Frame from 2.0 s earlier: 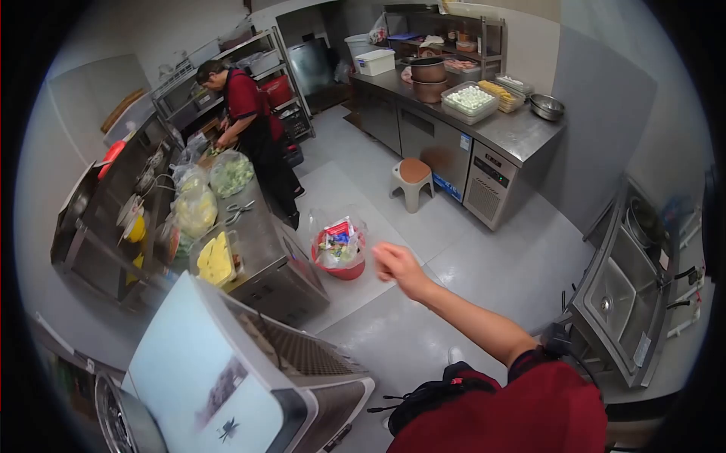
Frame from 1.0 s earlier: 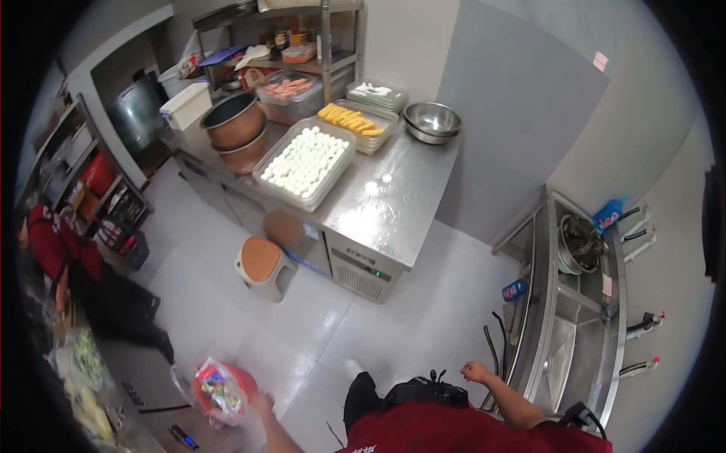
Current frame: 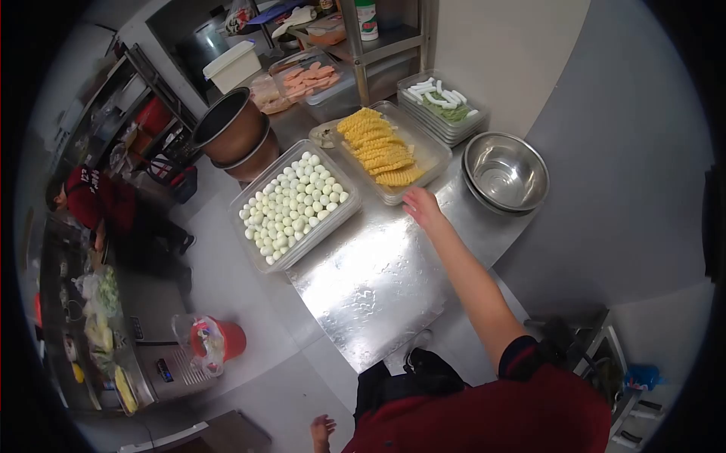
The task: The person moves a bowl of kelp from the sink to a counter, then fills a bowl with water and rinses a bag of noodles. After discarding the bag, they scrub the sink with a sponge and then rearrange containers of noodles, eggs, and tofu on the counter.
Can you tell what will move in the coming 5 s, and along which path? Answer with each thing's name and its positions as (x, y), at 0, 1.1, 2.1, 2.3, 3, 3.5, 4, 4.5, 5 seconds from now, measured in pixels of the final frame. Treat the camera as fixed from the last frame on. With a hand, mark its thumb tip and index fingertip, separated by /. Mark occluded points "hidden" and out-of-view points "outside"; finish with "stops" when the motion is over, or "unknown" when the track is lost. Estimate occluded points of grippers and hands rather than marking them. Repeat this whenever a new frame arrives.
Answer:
steel basin of kelp: (607, 374) (607, 374) (607, 374) (607, 374) (607, 374) (607, 374) (607, 374) (593, 390) (598, 390)
left hand: (323, 416)/(327, 416) (291, 392)/(296, 390) (296, 339)/(301, 337) (331, 345)/(335, 343) (371, 328)/(375, 327) (378, 267)/(383, 269) (570, 306)/(567, 306) (620, 355)/(615, 353) (619, 351)/(616, 356)
right hand: (410, 188)/(409, 187) (400, 169)/(401, 171) (512, 212)/(509, 216) (525, 197)/(516, 205) (472, 201)/(466, 202) (514, 287)/(508, 287) (553, 431)/(552, 428) (578, 430)/(572, 428) (590, 429)/(583, 429)

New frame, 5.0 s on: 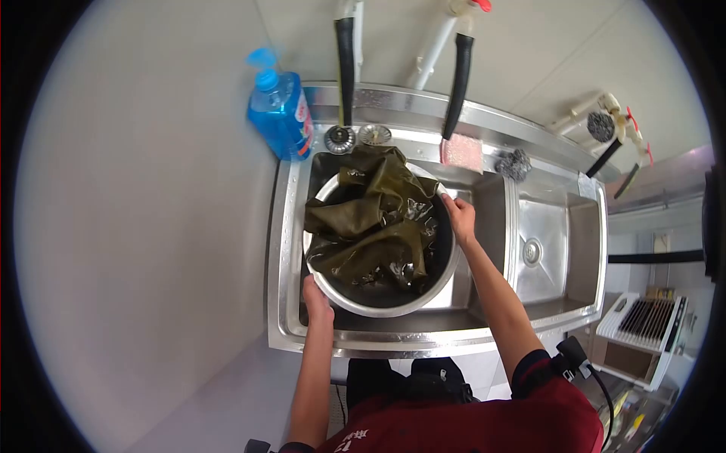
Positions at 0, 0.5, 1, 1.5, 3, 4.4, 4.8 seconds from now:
steel basin of kelp: (380, 236) (495, 266) (525, 313) (535, 311) (609, 339) (676, 367) hidden
left hand: (311, 274)/(320, 267) (401, 260)/(402, 263) (459, 275)/(457, 276) (471, 272)/(466, 274) (613, 283)/(606, 275) (685, 337)/(684, 337) (607, 411)/(605, 411)
right hand: (447, 197)/(453, 214) (554, 262)/(546, 280) (564, 316)/(553, 323) (570, 262)/(581, 253) (598, 364)/(596, 361) (643, 409)/(643, 407) (530, 420)/(530, 416)

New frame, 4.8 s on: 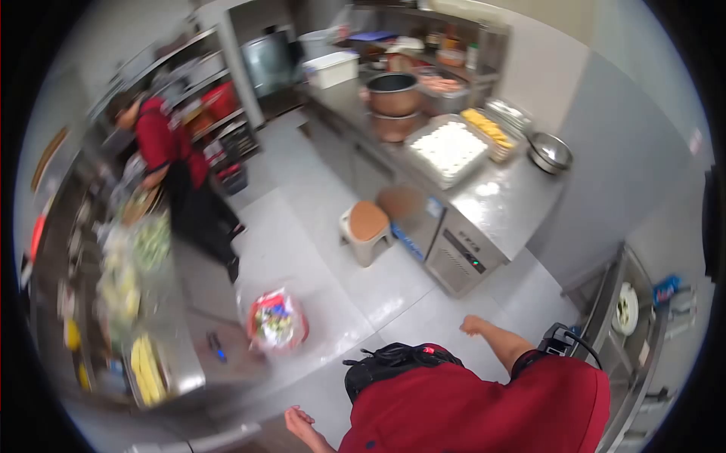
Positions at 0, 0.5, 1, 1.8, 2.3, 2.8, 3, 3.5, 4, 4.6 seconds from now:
shiny steel bowl: (550, 149) (550, 149) (550, 149) (550, 149) (550, 149) (550, 149) (550, 149) (550, 153) (571, 148) (596, 168)
left hand: (292, 410)/(299, 410) (389, 240)/(389, 245) (543, 189)/(545, 189) (581, 225)/(579, 227) (587, 215)/(584, 219) (575, 210)/(574, 214) (561, 200)/(560, 203) (547, 173)/(546, 175) (550, 168)/(545, 174) (560, 169)/(552, 170)
right hand: (462, 326)/(465, 331) (477, 338)/(475, 340) (448, 399)/(444, 402) (608, 302)/(606, 302) (619, 299)/(620, 302) (622, 303)/(624, 308) (627, 289)/(625, 291) (570, 162)/(570, 166) (588, 167)/(589, 169) (610, 186)/(611, 189)

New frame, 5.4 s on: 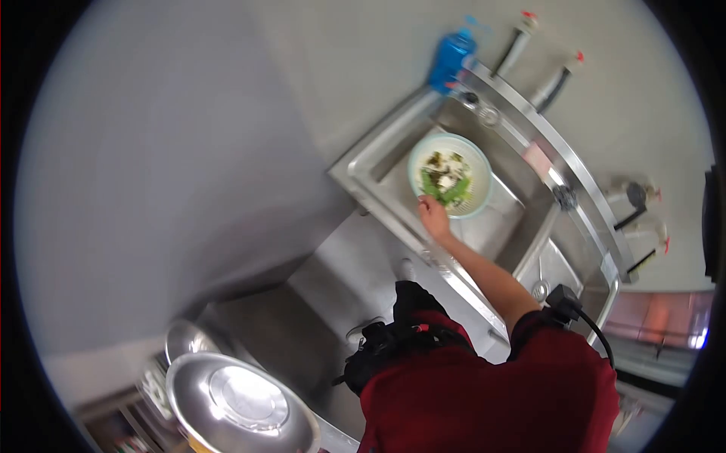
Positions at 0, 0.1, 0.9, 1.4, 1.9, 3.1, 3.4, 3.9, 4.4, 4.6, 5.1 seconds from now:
wide matte steel bowl: (242, 408) (263, 348) (440, 133) (456, 112) (454, 114) (429, 93) (403, 119) (397, 111) (428, 122) (454, 130) (454, 146)
pale green colander with scraps: (449, 176) (451, 174) (476, 211) (476, 211) (476, 211) (480, 206) (469, 230) (469, 230) (469, 230) (474, 234) (468, 223)
pale vegetable scrap: hidden hidden hidden hidden hidden hidden hidden (460, 187) (486, 189) (483, 197) (477, 220)
left hand: (295, 450)/(292, 440) (299, 413)/(294, 404) (408, 170)/(406, 167) (427, 137)/(423, 131) (423, 139)/(421, 135) (381, 134)/(371, 118) (363, 167)/(356, 160) (369, 161)/(362, 156) (394, 170)/(387, 167) (422, 167)/(416, 163) (430, 173)/(432, 175)
right hand: (417, 211)/(417, 203) (451, 211)/(453, 201) (526, 10)/outside (526, 2)/(532, 6) (526, 87)/(527, 89) (461, 180)/(465, 176) (459, 186)/(462, 183) (462, 187)/(463, 184) (491, 184)/(494, 193) (500, 234)/(516, 224) (515, 221)/(517, 216)

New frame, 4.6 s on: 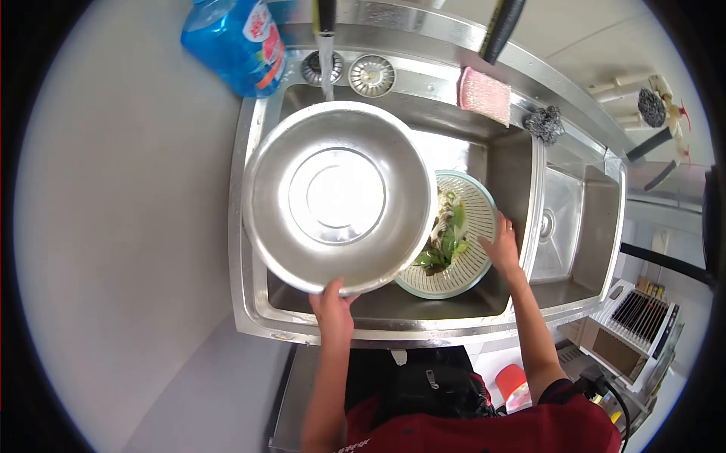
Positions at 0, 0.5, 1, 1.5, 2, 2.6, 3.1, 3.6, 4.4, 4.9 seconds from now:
wide matte steel bowl: (339, 197) (354, 172) (349, 172) (349, 170) (354, 167) (354, 174) (354, 180) (353, 177) (357, 174) hidden
pale vegetable scrap: (440, 211) (447, 244) hidden hidden hidden hidden hidden hidden hidden hidden
left hand: (337, 279)/(326, 265) (350, 228)/(353, 220) (341, 221)/(338, 217) (333, 219)/(331, 218) (311, 211)/(313, 211) (328, 223)/(336, 230) (332, 223)/(336, 232) (328, 229)/(327, 229) (350, 247)/(334, 237) (568, 344)/(567, 341)
right hand: (483, 235)/(499, 209) (498, 217)/(497, 202) (511, 221)/(503, 204) (492, 220)/(504, 190) (507, 316)/(521, 291) (494, 384)/(498, 377) (506, 379)/(506, 375) (474, 272)/(478, 275) (506, 377)/(501, 374) (483, 417)/(480, 414)

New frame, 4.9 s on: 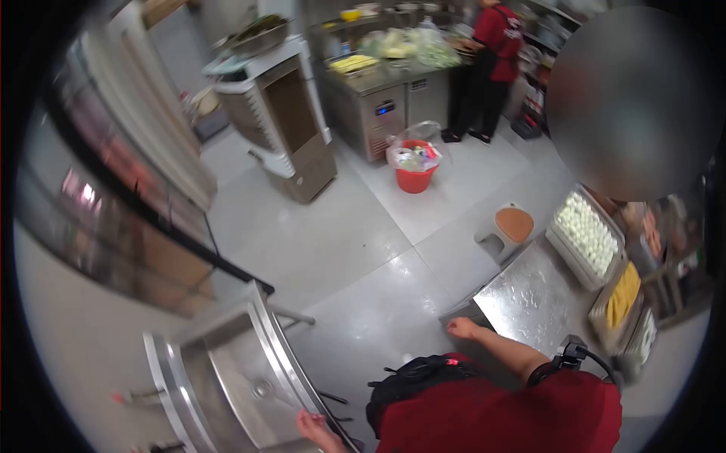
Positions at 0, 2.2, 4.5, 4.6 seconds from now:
steel fridge door: hidden (572, 206) (538, 157) (538, 157)
left hand: (305, 416)/(305, 413) (586, 179)/(586, 187) unknown
right hand: (449, 331)/(449, 330) (472, 148)/(463, 150) unknown

